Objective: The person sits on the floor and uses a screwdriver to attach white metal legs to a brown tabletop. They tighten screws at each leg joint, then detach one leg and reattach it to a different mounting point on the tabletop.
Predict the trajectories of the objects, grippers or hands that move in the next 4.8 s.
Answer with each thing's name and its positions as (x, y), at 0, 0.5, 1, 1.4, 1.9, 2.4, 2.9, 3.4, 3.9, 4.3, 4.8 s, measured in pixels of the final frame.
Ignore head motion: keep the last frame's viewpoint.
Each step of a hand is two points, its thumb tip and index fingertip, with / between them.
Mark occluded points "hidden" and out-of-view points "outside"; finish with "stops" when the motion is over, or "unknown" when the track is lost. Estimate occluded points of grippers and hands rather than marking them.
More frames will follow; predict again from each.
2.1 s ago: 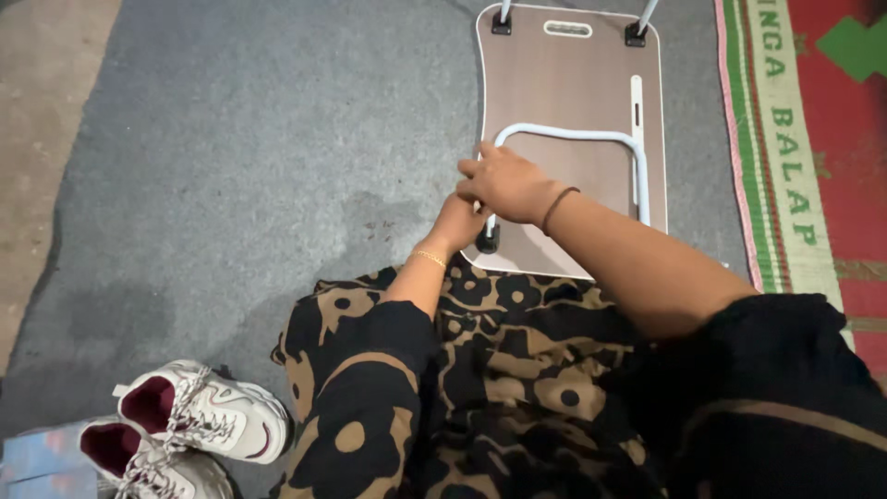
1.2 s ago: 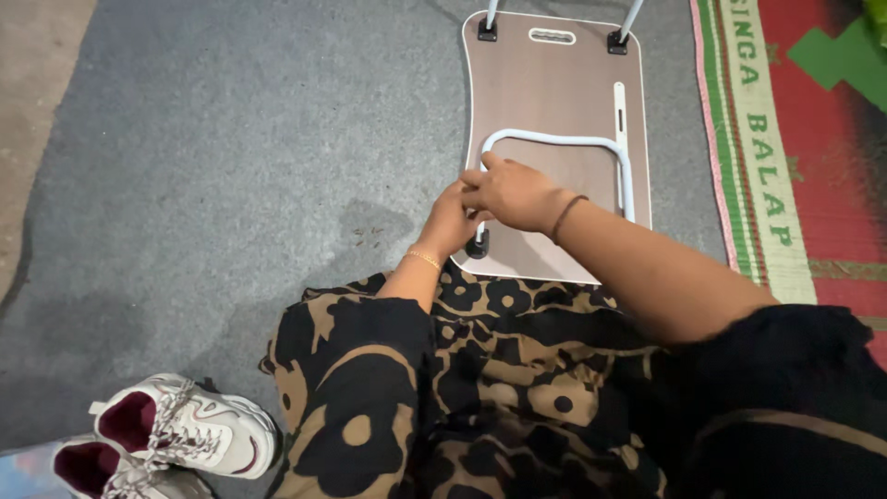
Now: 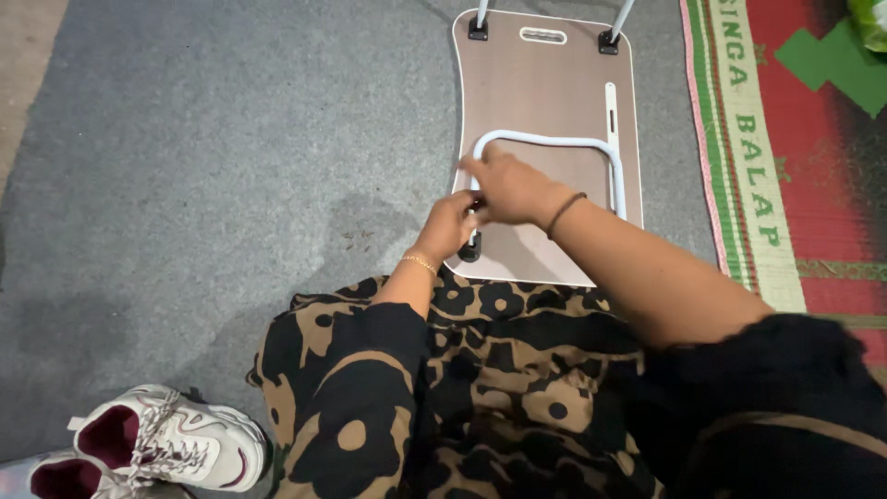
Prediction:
left hand: (486, 213)/(491, 199) (492, 218)/(479, 207) (478, 217)/(485, 199) (474, 222)/(465, 207) (478, 225)/(480, 205) (470, 217)/(460, 215) (471, 222)/(475, 203) (473, 216)/(472, 204) (461, 223)/(462, 207) (474, 208)/(468, 193) (478, 223)/(480, 213)
right hand: (471, 215)/(472, 172) (478, 213)/(471, 214) (458, 168)/(482, 176) (444, 194)/(481, 207) (464, 172)/(473, 182) (435, 194)/(460, 208) (458, 179)/(467, 200) (442, 179)/(444, 194) (453, 179)/(459, 205) (444, 176)/(448, 181) (470, 172)/(470, 200)

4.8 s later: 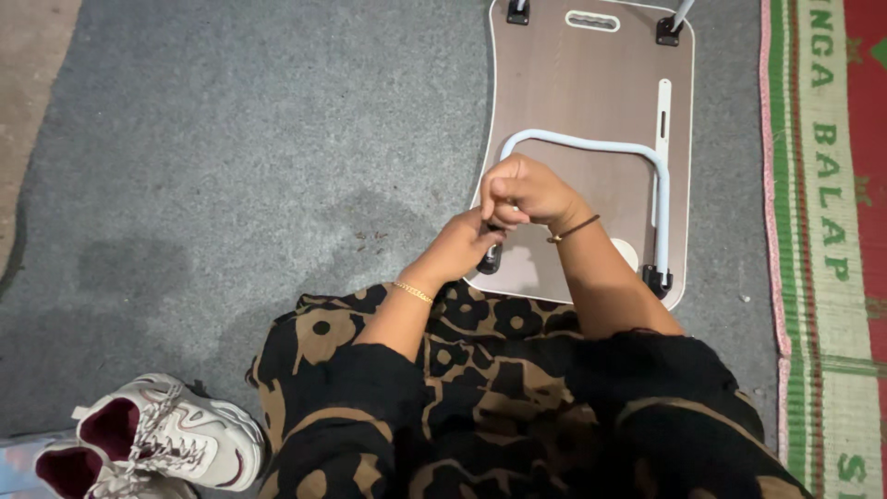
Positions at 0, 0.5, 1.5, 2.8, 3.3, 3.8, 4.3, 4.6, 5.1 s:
black-handled screwdriver: (492, 226) (487, 227) (488, 220) (473, 222) (484, 215) (499, 213) (486, 206) (500, 214) (497, 220)
left hand: (496, 236)/(500, 224) (500, 224)/(492, 205) (505, 235)/(493, 204) (495, 226)/(490, 205) (504, 231)/(490, 207) (492, 226)/(489, 208) (498, 232)/(480, 202) (500, 230)/(494, 207) (517, 228)/(493, 217)
right hand: (489, 186)/(488, 217) (475, 178)/(486, 202) (496, 227)/(477, 212) (482, 231)/(465, 209) (490, 219)/(483, 196) (501, 230)/(486, 193) (494, 220)/(490, 193) (508, 221)/(496, 217) (498, 213)/(508, 193)

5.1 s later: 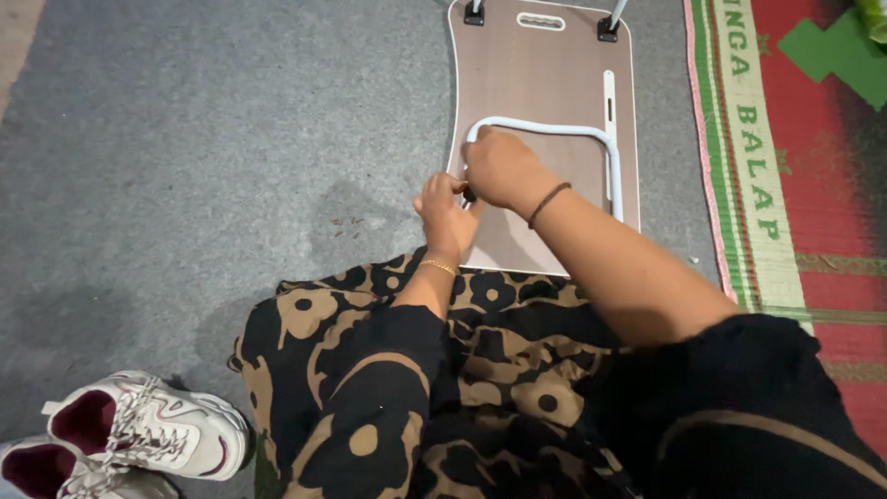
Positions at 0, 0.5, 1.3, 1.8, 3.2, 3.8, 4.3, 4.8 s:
black-handled screwdriver: (468, 193) (459, 203) (472, 186) (468, 183) (582, 195) (611, 192) (594, 216) (597, 221)
white U-shaped metal leg: (543, 128) (543, 128) (543, 128) (543, 128) (557, 114) (444, 11) (252, 58) (269, 76)
left hand: (487, 200)/(465, 190) (480, 206)/(473, 188) (476, 201)/(466, 181) (443, 221)/(443, 200) (494, 203)/(481, 209) (413, 151)/(418, 155) (315, 166)/(318, 170) (321, 168)/(324, 187)
right hand: (468, 184)/(477, 166) (471, 204)/(455, 199) (482, 190)/(461, 175) (481, 179)/(452, 169) (609, 227)/(589, 207) (635, 240)/(619, 210) (611, 260)/(595, 238) (609, 264)/(595, 241)

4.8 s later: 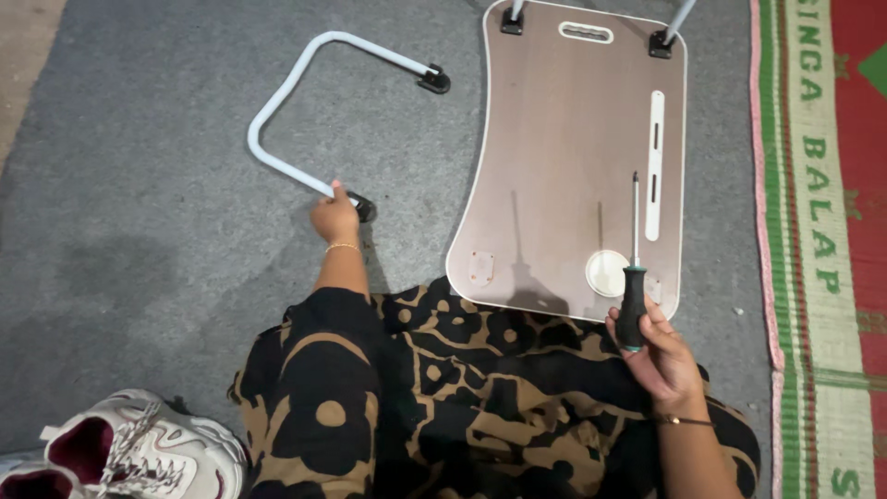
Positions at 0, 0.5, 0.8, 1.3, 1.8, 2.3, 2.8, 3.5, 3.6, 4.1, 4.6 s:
black-handled screwdriver: (635, 269) (620, 329) (556, 318) (699, 299) (653, 321) (651, 295) (642, 215) (632, 291) (628, 287) (631, 281) (662, 241)
brown tabletop: (578, 159) (578, 159) (580, 167) (646, 187) (694, 182) (655, 202) (572, 144) (585, 161) (585, 162) (591, 161) (569, 145)
white U-shaped metal leg: (681, 18) (681, 18) (681, 18) (681, 18) (681, 18) outside (429, 153) (599, 133) (589, 139) (567, 142) (567, 142)
left hand: (340, 181)/(342, 200) (452, 233)/(436, 217) (473, 233)/(457, 219) (604, 319)/(591, 299) outside (448, 65)/(455, 85) (491, 253)/(513, 267) (658, 214)/(641, 206) (643, 220)/(632, 209) (476, 143)/(446, 122) (451, 199)/(420, 203)
right hand: (645, 320)/(630, 289) (595, 326)/(600, 316) (525, 325)/(516, 304) (674, 294)/(677, 281) (628, 314)/(623, 302) (622, 296)/(617, 287) (610, 224)/(617, 208) (605, 295)/(602, 288) (601, 297)/(600, 289) (605, 284)/(616, 276) (637, 246)/(638, 244)

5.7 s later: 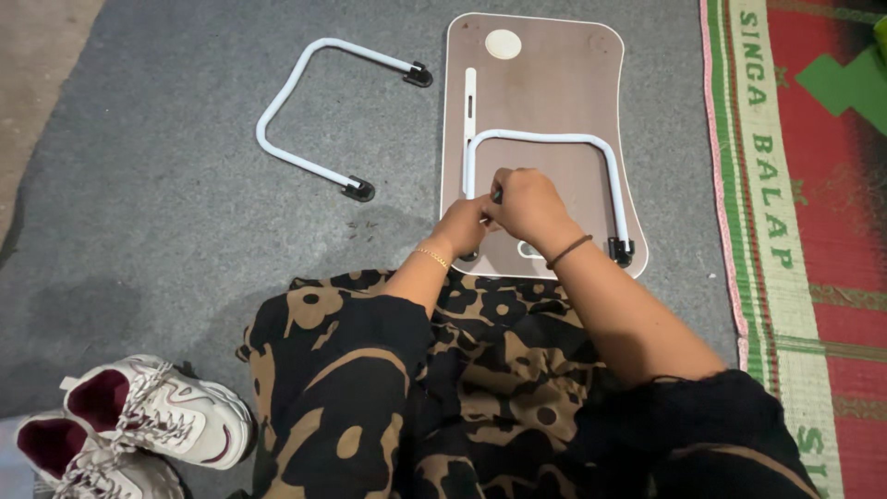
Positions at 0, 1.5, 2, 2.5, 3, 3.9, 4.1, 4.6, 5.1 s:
black-handled screwdriver: (496, 197) (495, 195) (494, 191) (491, 196) (481, 210) (483, 198) (480, 205) hidden hidden
left hand: (501, 223)/(501, 209) (501, 223)/(498, 216) (501, 220)/(497, 216) (502, 220)/(498, 214) (502, 226)/(492, 212) (500, 204)/(494, 192) (494, 212)/(487, 204) (484, 219)/(486, 208) (485, 216)/(488, 206)
right hand: (485, 208)/(500, 192) (489, 206)/(502, 196) (486, 199)/(501, 189) (488, 199)/(498, 190) (506, 220)/(496, 214) (484, 173)/(480, 172) (481, 182)/(478, 178) (475, 152)/(491, 189) (473, 165)/(490, 191)

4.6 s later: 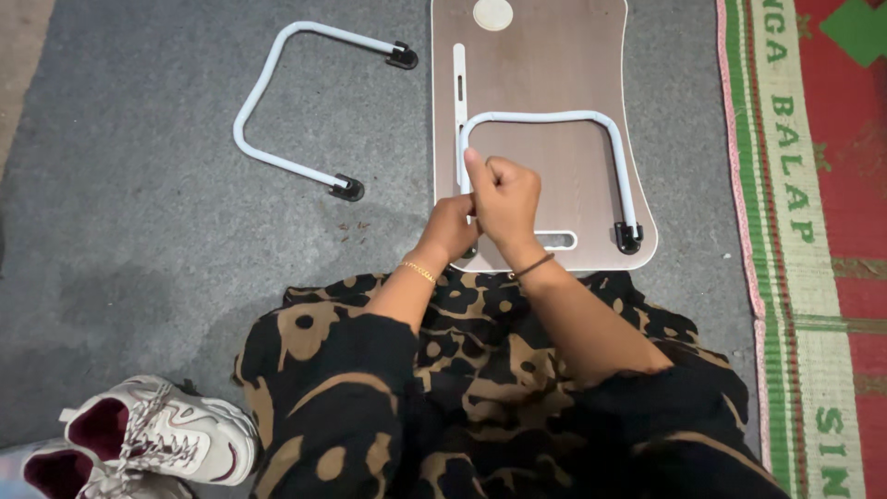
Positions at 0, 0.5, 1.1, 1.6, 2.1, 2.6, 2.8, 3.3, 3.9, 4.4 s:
black-handled screwdriver: hidden hidden hidden hidden hidden hidden (497, 183) (475, 207) (484, 204) (492, 193)
left hand: (484, 222)/(485, 209) (485, 218)/(487, 207) (489, 210)/(491, 199) (503, 193)/(497, 189) (510, 207)/(510, 198) (510, 196)/(504, 186) (502, 198)/(502, 197) (482, 223)/(480, 209) (486, 220)/(474, 200) (492, 214)/(485, 186)
right hand: (468, 158)/(488, 196) (467, 173)/(486, 199) (472, 161)/(491, 195) (457, 168)/(493, 191) (470, 158)/(498, 191) (448, 161)/(481, 183) (461, 165)/(478, 188) (445, 181)/(472, 198) (487, 214)/(477, 203) (496, 206)/(487, 192)

